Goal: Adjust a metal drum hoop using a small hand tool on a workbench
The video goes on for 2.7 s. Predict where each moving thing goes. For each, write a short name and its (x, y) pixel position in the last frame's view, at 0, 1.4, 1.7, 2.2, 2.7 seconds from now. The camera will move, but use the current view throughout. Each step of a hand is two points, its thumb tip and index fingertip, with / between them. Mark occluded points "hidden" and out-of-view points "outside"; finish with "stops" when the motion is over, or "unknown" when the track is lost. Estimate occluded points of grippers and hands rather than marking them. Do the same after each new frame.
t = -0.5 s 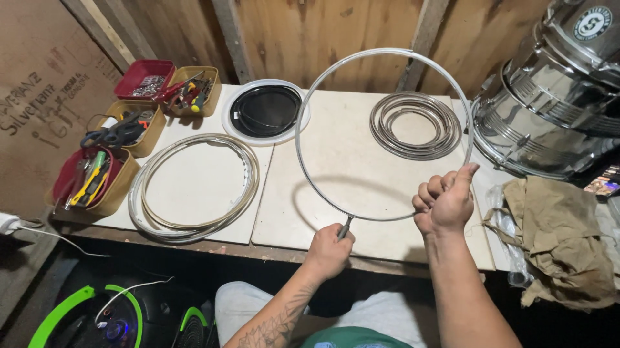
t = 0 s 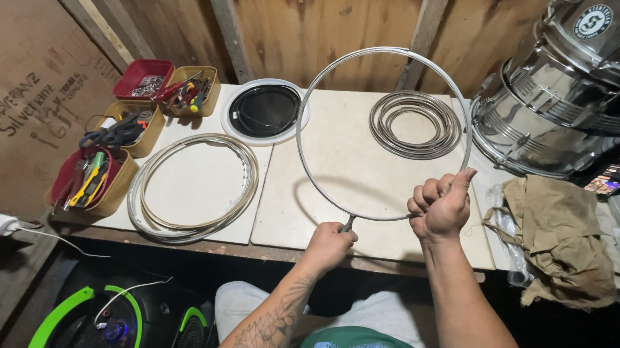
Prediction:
thin silver metal hoop: (384, 133) (319, 155) (319, 154) (327, 155) (327, 155)
small pliers: (347, 225) (318, 219) stops
left hand: (353, 239)/(354, 244) (324, 233)/(329, 240) stops
right hand: (472, 168)/(448, 197) (417, 199)/(403, 202) stops

